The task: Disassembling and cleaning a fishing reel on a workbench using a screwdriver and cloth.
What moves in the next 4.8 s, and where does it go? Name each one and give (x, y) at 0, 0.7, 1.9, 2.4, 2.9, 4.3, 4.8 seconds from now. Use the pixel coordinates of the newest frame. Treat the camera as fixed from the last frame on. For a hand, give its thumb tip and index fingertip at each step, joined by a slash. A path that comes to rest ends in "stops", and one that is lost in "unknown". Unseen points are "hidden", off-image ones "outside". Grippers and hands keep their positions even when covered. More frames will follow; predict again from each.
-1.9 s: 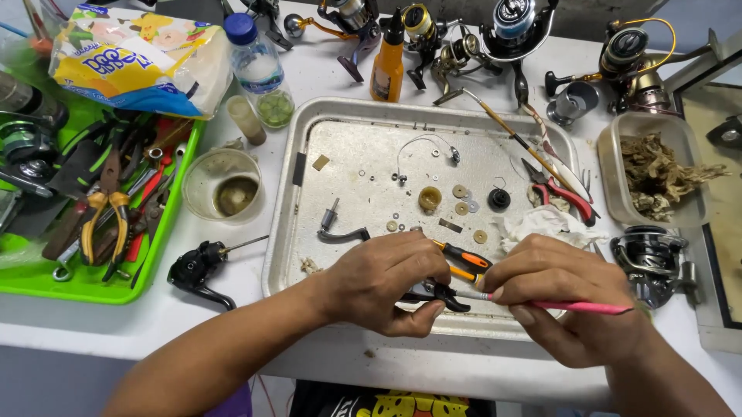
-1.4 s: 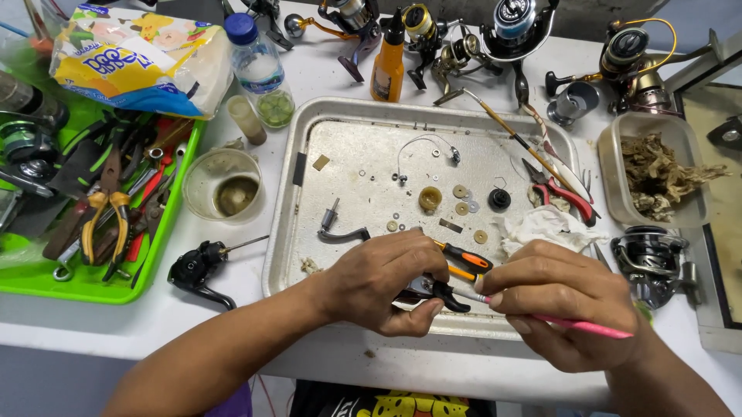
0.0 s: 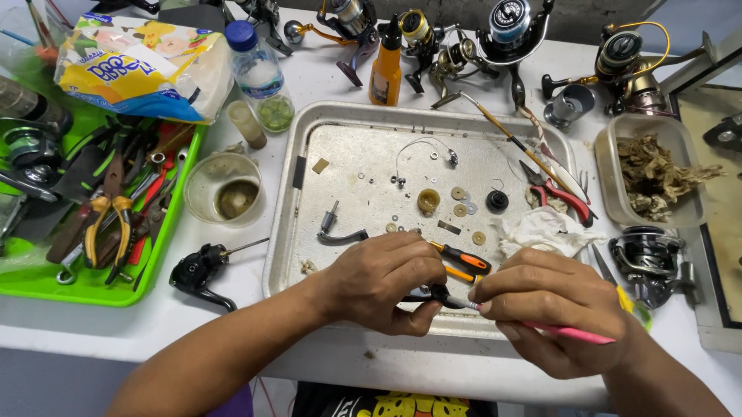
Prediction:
black fishing reel rotor: (431, 295) (431, 300) (418, 263) (422, 272) stops
pink-handled small brush: (533, 323) (507, 174) (458, 229) (446, 225) stops
left hand: (440, 296)/(438, 281) (438, 300)/(439, 284) (428, 269)/(431, 249) (432, 276)/(436, 255) (428, 271)/(426, 252) (435, 275)/(440, 254) (433, 274)/(437, 254)
right hand: (503, 322)/(485, 307) (520, 198)/(496, 163) (465, 233)/(460, 211) (464, 212)/(466, 192) (424, 130)/(412, 122) (476, 256)/(473, 243) (452, 278)/(450, 270)

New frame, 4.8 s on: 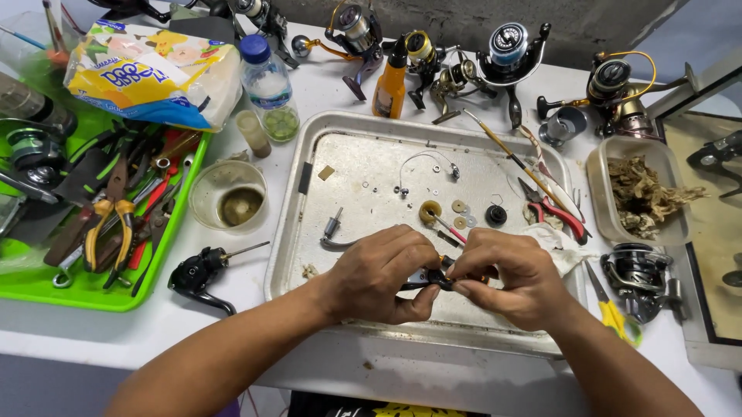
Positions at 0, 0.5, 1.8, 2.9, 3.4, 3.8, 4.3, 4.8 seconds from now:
black fishing reel rotor: (427, 278) (424, 280) (435, 278) (436, 277) (439, 277) (436, 272) (427, 270) (402, 247)
yellow and white screwdriver: (487, 298) (487, 298) (487, 298) (487, 298) (487, 298) (487, 298) (477, 292) (523, 219)
left hand: (435, 283)/(440, 264) (437, 286)/(442, 264) (437, 274)/(437, 264) (439, 275)/(436, 264) (440, 275)/(437, 264) (439, 275)/(436, 260) (436, 272)/(435, 256) (412, 254)/(412, 235)
right hand: (454, 288)/(452, 279) (445, 283)/(441, 279) (443, 274)/(454, 269) (447, 277)/(451, 268) (447, 276)/(450, 266) (452, 278)/(468, 255) (487, 306)/(503, 294) (538, 243)/(531, 208)

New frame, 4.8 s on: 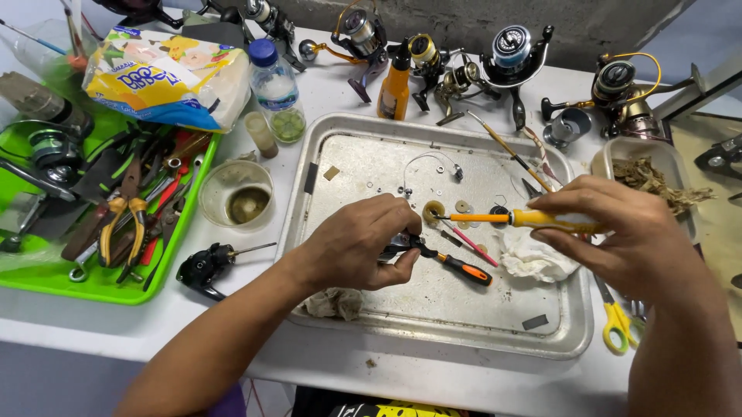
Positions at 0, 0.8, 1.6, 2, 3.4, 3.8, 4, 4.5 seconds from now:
black fishing reel rotor: (405, 244) (410, 250) (419, 260) stops
yellow and white screwdriver: (524, 218) (511, 235) (500, 250) (515, 246) (514, 253) (518, 258) (514, 254) (514, 252)
left hand: (415, 252)/(414, 233) (417, 259)/(418, 240) (422, 268)/(425, 246) (420, 265)/(420, 248) (420, 272)/(421, 254) (420, 269)/(420, 251) stops
right hand: (539, 242)/(533, 207) (526, 244)/(518, 222) (523, 268)/(511, 228) (538, 265)/(537, 235) (536, 274)/(545, 223) (555, 270)/(568, 249) (563, 273)/(565, 226) (563, 269)/(568, 229)

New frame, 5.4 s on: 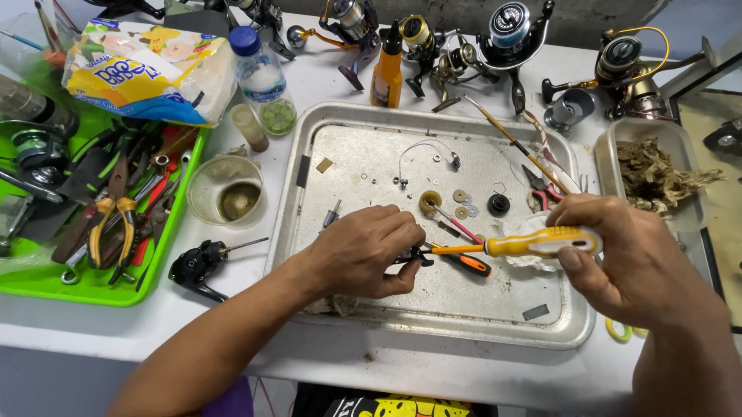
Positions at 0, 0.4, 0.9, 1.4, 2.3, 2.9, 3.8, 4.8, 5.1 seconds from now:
black fishing reel rotor: (412, 255) (412, 254) (412, 254) (414, 252) (421, 236) (437, 244) (439, 242) (435, 234) (436, 233)
yellow and white screwdriver: (511, 246) (511, 248) (510, 253) (514, 248) (450, 298) stops
left hand: (416, 262)/(418, 244) (415, 259)/(416, 243) (413, 258)/(415, 242) (415, 255)/(415, 242) (434, 263)/(438, 204) (445, 259)/(448, 219) (441, 258)/(445, 210) (442, 253)/(444, 203) (444, 248)/(444, 199)
right hand: (567, 253)/(566, 218) (566, 260)/(565, 223) (549, 257)/(580, 260) (555, 254)/(555, 238) (462, 303)/(470, 278) (447, 252)/(461, 236) (442, 264)/(487, 188) (480, 220)/(492, 186) (442, 254)/(454, 233)

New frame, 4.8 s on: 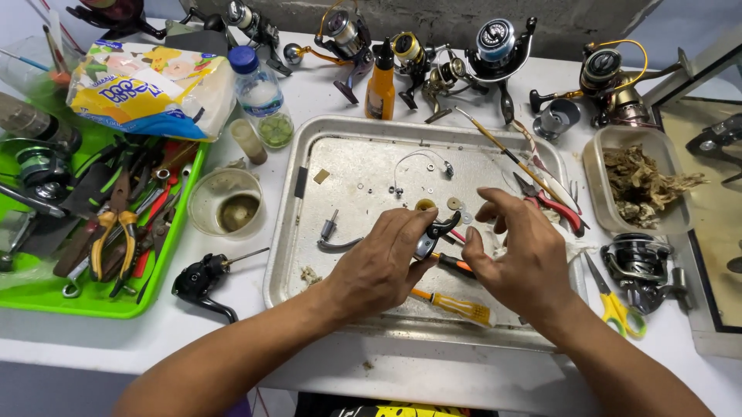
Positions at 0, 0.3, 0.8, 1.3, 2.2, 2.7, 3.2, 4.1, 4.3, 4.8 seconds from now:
left hand: (437, 258)/(436, 209) (438, 253)/(437, 205) (433, 257)/(435, 207) (432, 250)/(434, 203) (431, 253)/(437, 210) (428, 249)/(433, 207) stops
right hand: (472, 226)/(483, 193) (436, 260)/(447, 238) (474, 220)/(480, 191) (420, 285)/(441, 279) (435, 259)/(463, 250) (433, 260)/(444, 238) (462, 217)/(474, 197) (464, 214)/(476, 197) (444, 243)/(453, 220) (445, 250)/(481, 239)

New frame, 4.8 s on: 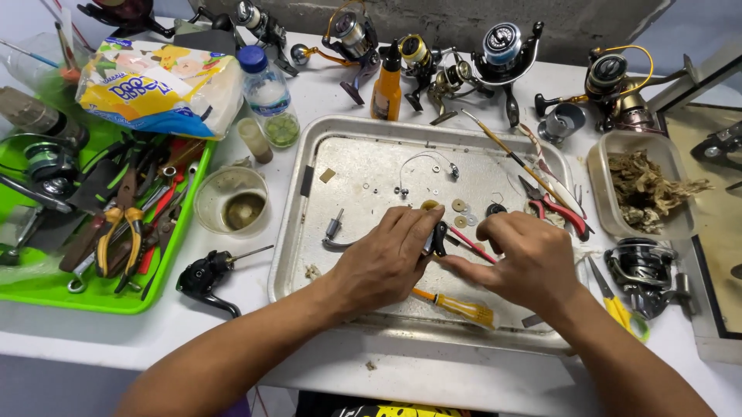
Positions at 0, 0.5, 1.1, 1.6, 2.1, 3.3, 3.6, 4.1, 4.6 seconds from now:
black fishing reel rotor: (435, 240) (442, 243) (439, 244) (434, 238) (436, 241) (444, 250) (430, 243) (404, 276) (406, 304)
crumpled white cloth: (568, 249) (568, 249) (568, 249) (568, 249) (568, 249) (568, 249) (568, 249) (522, 248) (425, 272)
left hand: (429, 251)/(442, 208) (432, 254)/(448, 214) (432, 253)/(444, 213) (433, 251)/(441, 208) (432, 251)/(440, 210) (439, 262)/(450, 217) (431, 263)/(435, 201) (400, 278)/(447, 205) (399, 317)/(449, 293)
right hand: (450, 250)/(486, 240) (438, 257)/(458, 221) (444, 260)/(455, 244) (468, 226)/(493, 199) (421, 298)/(436, 286) (434, 269)/(487, 269) (505, 239)/(524, 215) (537, 265)/(547, 265) (456, 241)/(461, 212)

